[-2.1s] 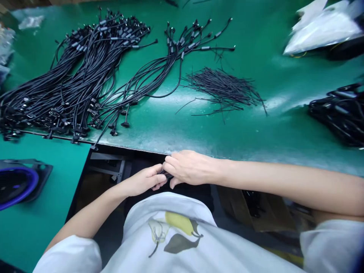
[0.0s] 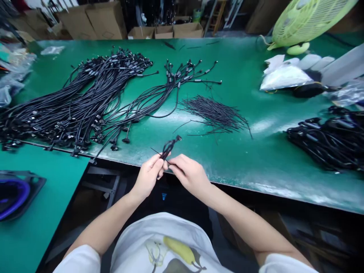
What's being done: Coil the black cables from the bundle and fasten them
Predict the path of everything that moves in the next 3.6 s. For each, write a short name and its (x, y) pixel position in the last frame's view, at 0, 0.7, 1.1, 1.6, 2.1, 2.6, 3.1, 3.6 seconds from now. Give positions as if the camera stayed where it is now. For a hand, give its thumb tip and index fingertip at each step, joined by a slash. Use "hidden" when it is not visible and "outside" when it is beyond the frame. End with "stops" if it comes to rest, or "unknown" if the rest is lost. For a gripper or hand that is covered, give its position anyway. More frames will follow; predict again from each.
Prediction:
black cable with plugs: (166, 152) (179, 161) (156, 151) (161, 153) (161, 157) (162, 159) (162, 161) (176, 163)
black twist tie: (159, 154) hidden hidden hidden hidden (162, 163) (161, 163) (174, 166)
left hand: (164, 158)/(171, 156) (163, 173)/(168, 170) (157, 155)/(164, 151) (155, 156)/(167, 157) (145, 161)/(164, 178) (162, 169)/(162, 163) (168, 172)/(166, 158) (175, 171)/(178, 170)
right hand: (171, 166)/(167, 166) (167, 172)/(172, 172) (160, 151)/(163, 156) (162, 147)/(167, 157) (164, 164)/(165, 171) (168, 164)/(166, 165) (171, 166)/(171, 162) (178, 157)/(172, 143)

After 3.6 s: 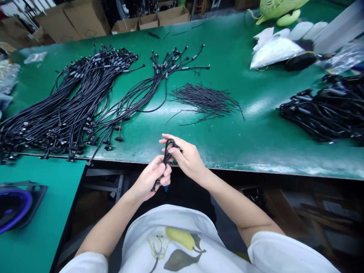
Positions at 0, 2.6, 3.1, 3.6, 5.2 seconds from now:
black cable with plugs: hidden hidden hidden (114, 101) (155, 132)
left hand: (166, 163)/(171, 162) (115, 137)/(112, 127) (84, 123)/(88, 121) (77, 160)/(83, 167) (123, 137)/(133, 129)

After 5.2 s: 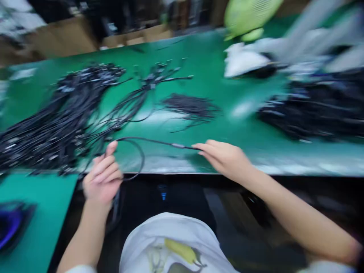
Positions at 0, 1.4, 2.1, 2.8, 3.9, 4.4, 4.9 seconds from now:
black cable with plugs: (138, 144) (143, 168) (144, 165) (154, 159) (160, 180) (142, 165) (147, 153)
left hand: (105, 152)/(116, 143) (145, 182)/(151, 186) (144, 172)/(151, 171) (153, 180)/(153, 184) (161, 182)/(159, 192) (141, 172)/(145, 180) (146, 160)/(149, 151)
right hand: (196, 152)/(189, 148) (148, 179)/(153, 179) (152, 152)/(152, 163) (151, 181)/(144, 173) (161, 183)/(165, 183) (186, 113)/(185, 114) (153, 146)/(154, 148)

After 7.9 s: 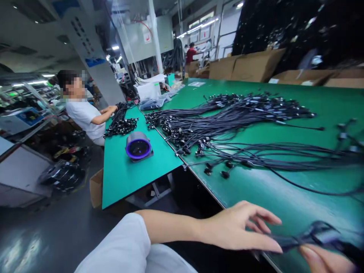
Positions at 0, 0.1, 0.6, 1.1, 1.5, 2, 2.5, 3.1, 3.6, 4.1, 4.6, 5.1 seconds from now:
black cable with plugs: (301, 241) (297, 224) (328, 254) outside outside hidden hidden hidden hidden hidden hidden hidden
black cable with plugs: hidden hidden hidden hidden hidden hidden hidden (277, 151) (327, 113) hidden hidden hidden
left hand: (289, 248)/(287, 225) (286, 242)/(296, 233) outside/(346, 268) outside outside (224, 180)/(224, 169) (212, 164)/(210, 151) (198, 165)/(196, 164) (230, 49)/(262, 44) unknown
right hand: (266, 231)/(252, 217) (292, 235)/(282, 239) outside/(342, 253) outside outside unknown

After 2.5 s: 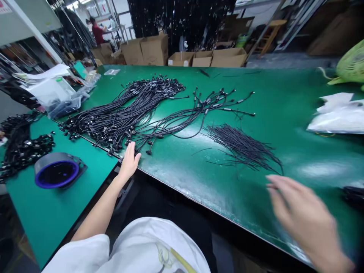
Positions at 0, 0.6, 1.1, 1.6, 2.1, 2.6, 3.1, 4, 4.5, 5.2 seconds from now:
black cable with plugs: hidden (174, 124) (157, 106) (28, 80) (279, 36) (219, 178) (234, 145) (265, 186) (243, 209) (227, 215)
left hand: (140, 153)/(136, 142) (131, 158)/(130, 157) (68, 67)/(83, 68) unknown
right hand: (272, 194)/(260, 181) (231, 193)/(218, 190) (228, 195)/(219, 192) (158, 132)/(156, 146) unknown

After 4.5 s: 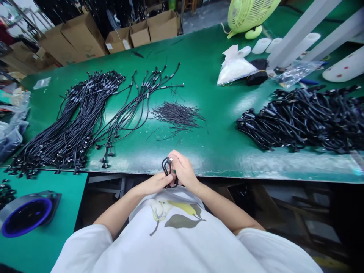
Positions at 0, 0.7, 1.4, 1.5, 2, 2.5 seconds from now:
black cable with plugs: (168, 168) (168, 176) (162, 156) (161, 155) (163, 149) (156, 175)
left hand: (174, 176)/(173, 186) (166, 174)/(162, 182) (161, 160)/(162, 167) (160, 157)/(161, 164) (163, 152)/(168, 151) (167, 165)/(162, 170)
right hand: (169, 154)/(170, 164) (167, 185)/(172, 173) (193, 114)/(190, 113) (193, 112)/(192, 113) (168, 157)/(167, 159) (167, 162)/(163, 162)

